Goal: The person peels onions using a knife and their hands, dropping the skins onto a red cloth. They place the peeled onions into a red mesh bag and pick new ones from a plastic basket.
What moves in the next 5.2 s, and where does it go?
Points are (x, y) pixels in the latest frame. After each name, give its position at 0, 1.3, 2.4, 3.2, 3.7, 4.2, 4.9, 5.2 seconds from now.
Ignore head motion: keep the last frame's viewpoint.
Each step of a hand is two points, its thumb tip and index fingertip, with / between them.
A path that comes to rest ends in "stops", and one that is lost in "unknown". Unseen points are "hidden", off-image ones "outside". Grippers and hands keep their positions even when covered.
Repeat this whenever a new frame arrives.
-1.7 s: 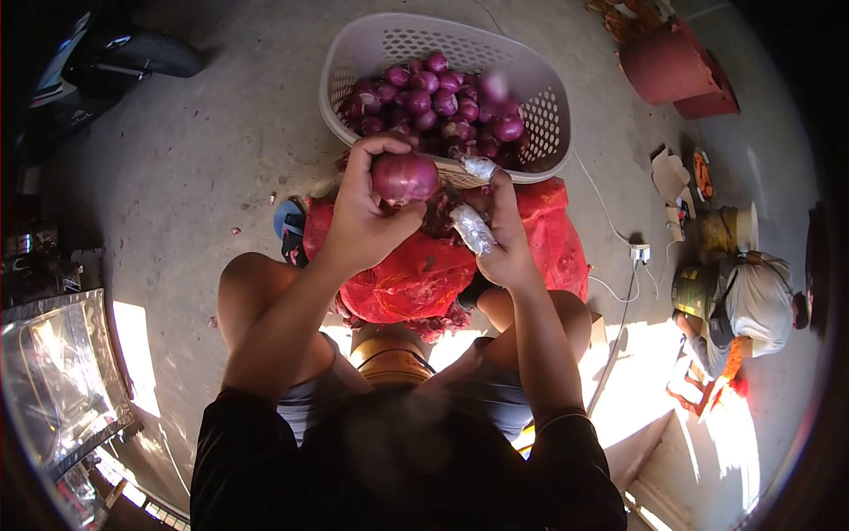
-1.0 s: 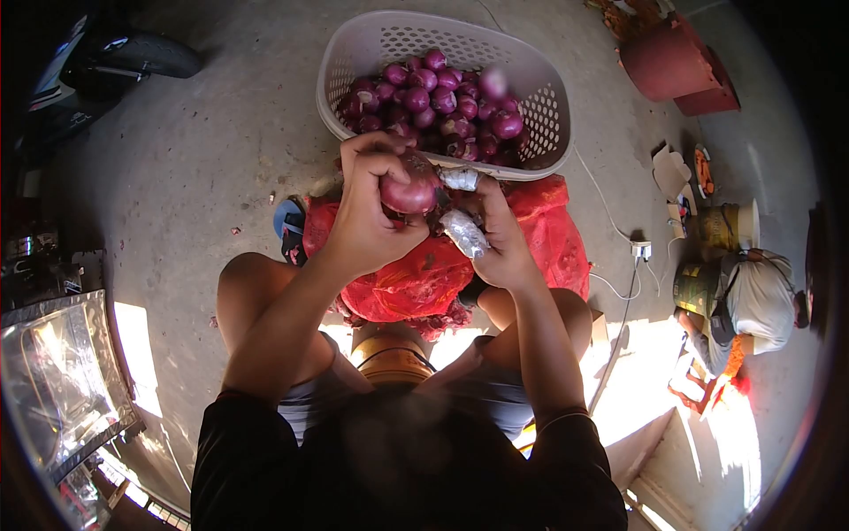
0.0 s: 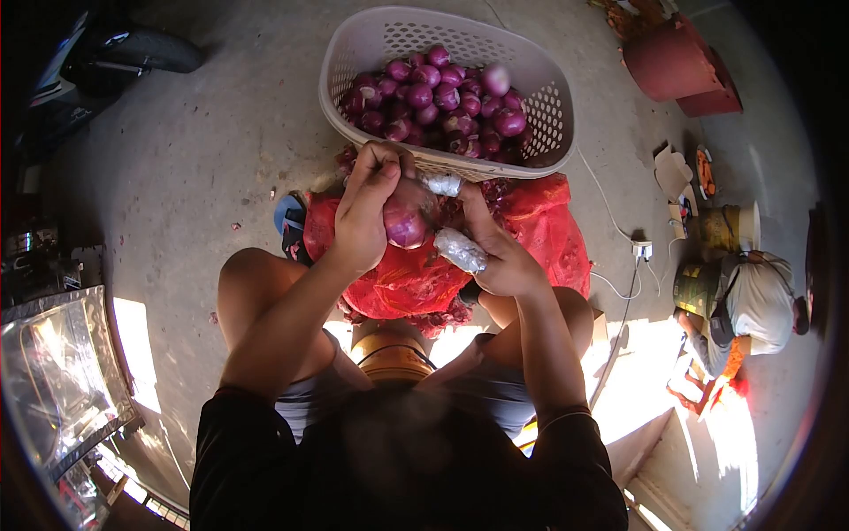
large red onion: (410, 216) (422, 207) (438, 206) (428, 200) (407, 191) (410, 178) (416, 193) (412, 189)
small paring knife: (442, 204) (450, 215) (484, 193) (519, 193) (465, 199) (463, 191) (440, 214) (441, 210)
left hand: (390, 167)/(399, 171) (403, 162)/(414, 150) (418, 178)/(428, 173) (430, 210)/(433, 163) (403, 181)/(414, 156) (397, 161)/(420, 140) (401, 154)/(429, 155) (391, 158)/(417, 146)
right hand: (438, 246)/(452, 168) (408, 231)/(434, 173) (444, 220)/(458, 162) (476, 197)/(484, 167) (443, 219)/(459, 174) (469, 218)/(481, 170) (447, 244)/(448, 195) (451, 240)/(448, 192)

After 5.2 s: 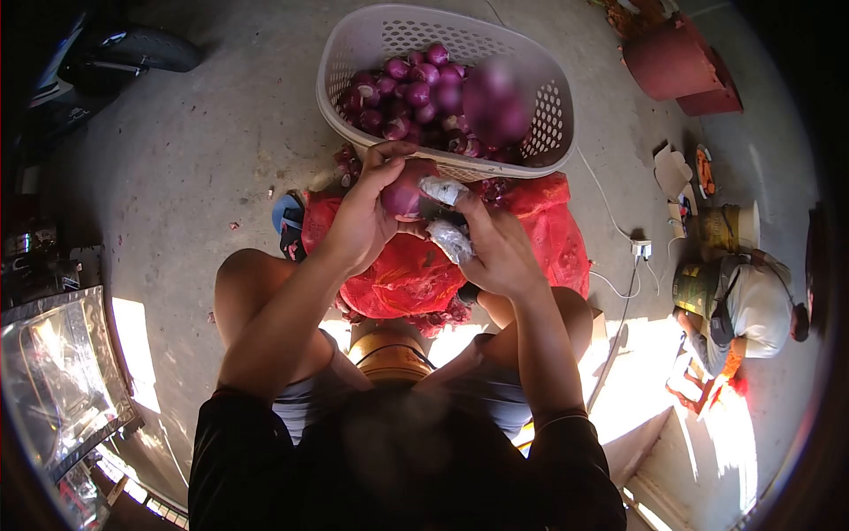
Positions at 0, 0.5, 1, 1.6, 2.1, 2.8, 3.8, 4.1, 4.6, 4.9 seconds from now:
large red onion: (410, 190) (419, 185) (416, 174) (428, 175) (431, 183) (424, 200) (410, 167) (418, 175) stops
small paring knife: (439, 211) (458, 195) (451, 205) (456, 210) (463, 215) (464, 229) (451, 209) (458, 206) (452, 202) (453, 198)
left hand: (388, 158)/(415, 146) (398, 171)/(420, 148) (430, 186)/(422, 145) (442, 199)/(433, 139) (412, 181)/(432, 148) (385, 166)/(446, 185) (387, 155)/(416, 125) (388, 157)/(421, 137) (385, 154)/(433, 147) (390, 155)/(422, 140)
right hand: (449, 241)/(446, 193) (462, 219)/(468, 173) (454, 235)/(466, 176) (462, 233)/(480, 168) (464, 242)/(478, 168) (462, 254)/(472, 174) (461, 234)/(471, 174) (461, 237)/(467, 181) (458, 230)/(460, 190) (459, 225)/(459, 185)

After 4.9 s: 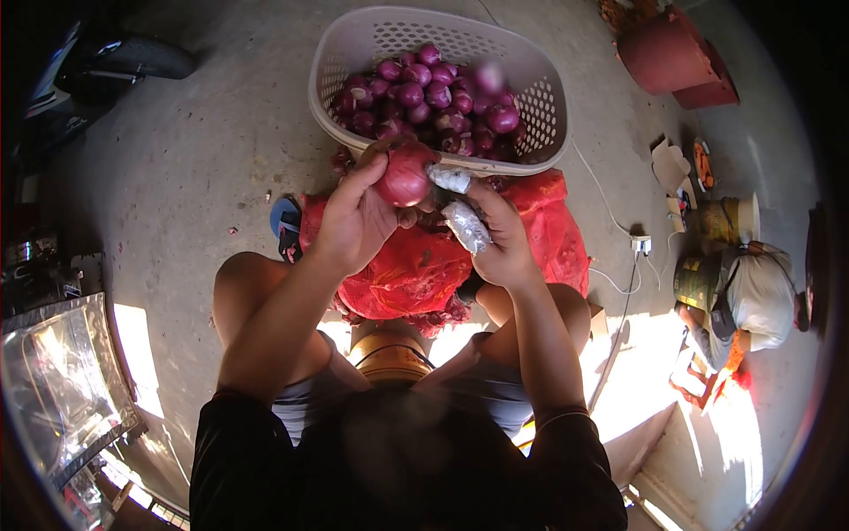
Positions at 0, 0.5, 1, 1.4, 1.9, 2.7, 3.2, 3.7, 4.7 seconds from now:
large red onion: (406, 174) (409, 163) (406, 164) (405, 166) (414, 172) (415, 189) (417, 182) (422, 179) (411, 176)
small paring knife: (442, 196) (439, 192) (441, 190) (443, 186) (458, 180) (501, 157) (457, 196) (466, 184) (452, 202)
left hand: (377, 155)/(409, 140) (414, 183)/(391, 123) (426, 192)/(385, 139) (431, 197)/(391, 144) (435, 206)/(394, 146) (401, 209)/(407, 142) (422, 213)/(408, 130) (427, 210)/(413, 137) (424, 205)/(411, 134)
right hand: (450, 223)/(447, 183) (439, 223)/(452, 171) (438, 215)/(454, 163) (439, 213)/(450, 166) (457, 203)/(464, 160) (492, 180)/(502, 146) (454, 214)/(463, 154) (455, 205)/(463, 160) (451, 224)/(460, 168)

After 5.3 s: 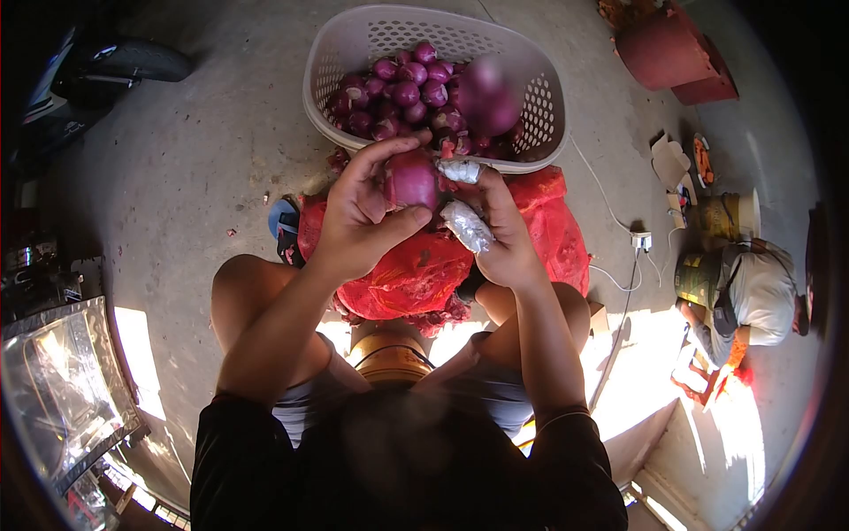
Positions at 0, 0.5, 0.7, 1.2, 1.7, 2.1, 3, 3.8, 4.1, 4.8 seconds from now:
large red onion: (410, 182) (407, 181) (407, 182) (395, 174) (406, 177) (401, 182) (391, 173) (412, 223) (402, 208) (401, 188)
small paring knife: (450, 196) (447, 200) (447, 195) (451, 181) (445, 193) (460, 186) (437, 226) (455, 215) (453, 214) (447, 210)
left hand: (427, 216)/(413, 137) (427, 214)/(414, 141) (428, 214)/(412, 140) (414, 205)/(386, 129) (424, 211)/(405, 135) (396, 204)/(397, 130) (352, 160)/(385, 149) (411, 261)/(428, 184) (407, 245)/(414, 170) (420, 225)/(401, 158)
right hand: (446, 224)/(450, 166) (441, 224)/(447, 168) (440, 220)/(449, 169) (449, 205)/(455, 161) (436, 222)/(449, 169) (450, 217)/(462, 167) (446, 253)/(452, 206) (481, 245)/(469, 208) (483, 246)/(470, 207) (448, 244)/(474, 193)

